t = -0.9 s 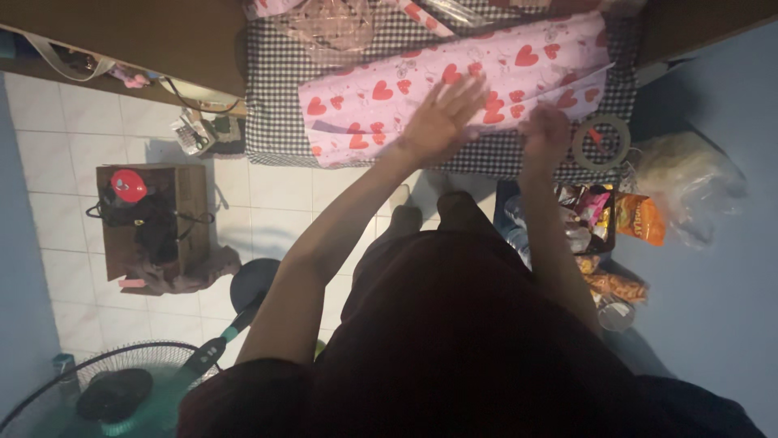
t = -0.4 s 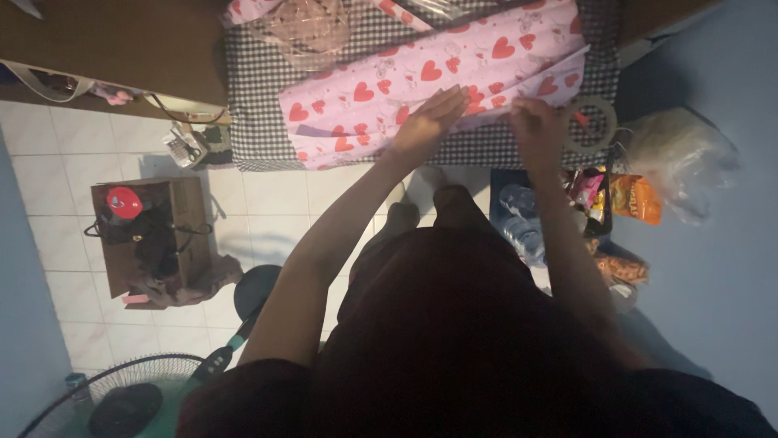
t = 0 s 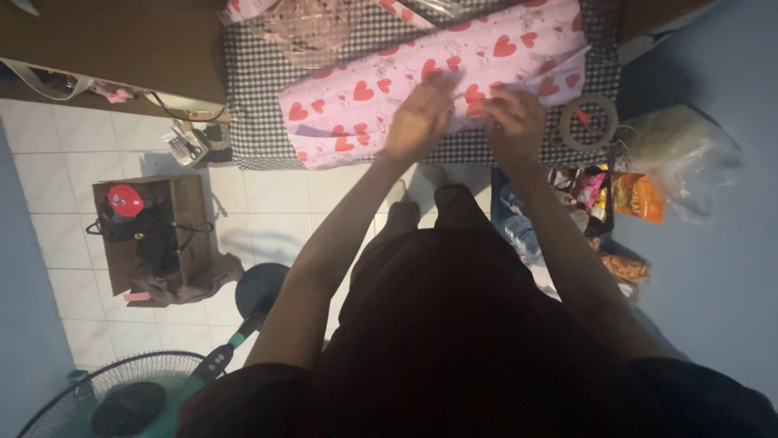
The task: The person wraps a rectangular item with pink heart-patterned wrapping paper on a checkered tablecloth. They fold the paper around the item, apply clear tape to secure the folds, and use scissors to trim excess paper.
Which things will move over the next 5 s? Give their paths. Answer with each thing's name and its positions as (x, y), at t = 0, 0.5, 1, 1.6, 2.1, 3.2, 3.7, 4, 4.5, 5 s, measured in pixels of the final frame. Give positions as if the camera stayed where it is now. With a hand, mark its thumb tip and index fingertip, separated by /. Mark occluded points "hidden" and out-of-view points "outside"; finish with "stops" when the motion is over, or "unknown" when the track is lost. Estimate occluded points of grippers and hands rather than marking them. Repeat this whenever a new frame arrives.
orange-handled scissors: (581, 116) (581, 116) (584, 113) (587, 111) (551, 126) (536, 81) (496, 112) (482, 108) (475, 101) (476, 100)
roll of clear tape: (588, 123) (584, 115) (583, 118) (596, 117) (606, 119) hidden (553, 125) stops
left hand: (444, 111)/(457, 83) (457, 115)/(467, 99) (463, 117)/(474, 98) (581, 97)/(572, 130) (549, 129)/(547, 150) (470, 124)/(473, 117) (435, 131)/(439, 65) (431, 128)/(438, 69) (435, 128)/(444, 75) (429, 126)/(445, 76)
right hand: (487, 113)/(486, 102) (555, 135)/(582, 119) (580, 121)/(595, 117) (568, 132)/(574, 121) (591, 135)/(593, 129) (534, 114)/(550, 110) (512, 143)/(527, 96) (501, 136)/(511, 89) (500, 119)/(501, 80) (503, 112)/(507, 81)

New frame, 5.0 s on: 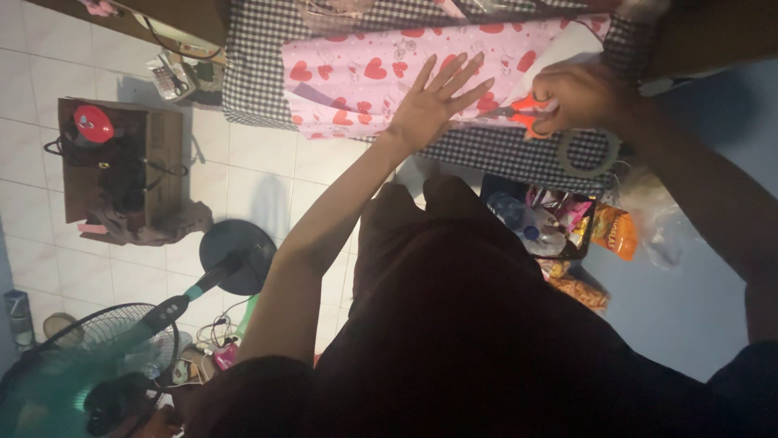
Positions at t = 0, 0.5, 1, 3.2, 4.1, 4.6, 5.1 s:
item in pink heart-patterned wrapping paper: (442, 80) (442, 80) (450, 81) (480, 70) (472, 86) (455, 96) (446, 112)
orange-handled scissors: (518, 113) (515, 110) (512, 130) (576, 134) (554, 141) stops
left hand: (457, 126)/(490, 80) (444, 107)/(491, 80) (441, 133)/(460, 62) outside (398, 68)/(394, 46) (417, 143)/(416, 130) (334, 150)/(395, 129)
right hand: (539, 130)/(551, 99) (541, 122)/(554, 100) (527, 155)/(535, 118) (577, 150)/(596, 125) (459, 45)/(465, 24) (428, 47)/(441, 26) (437, 73)/(436, 44)

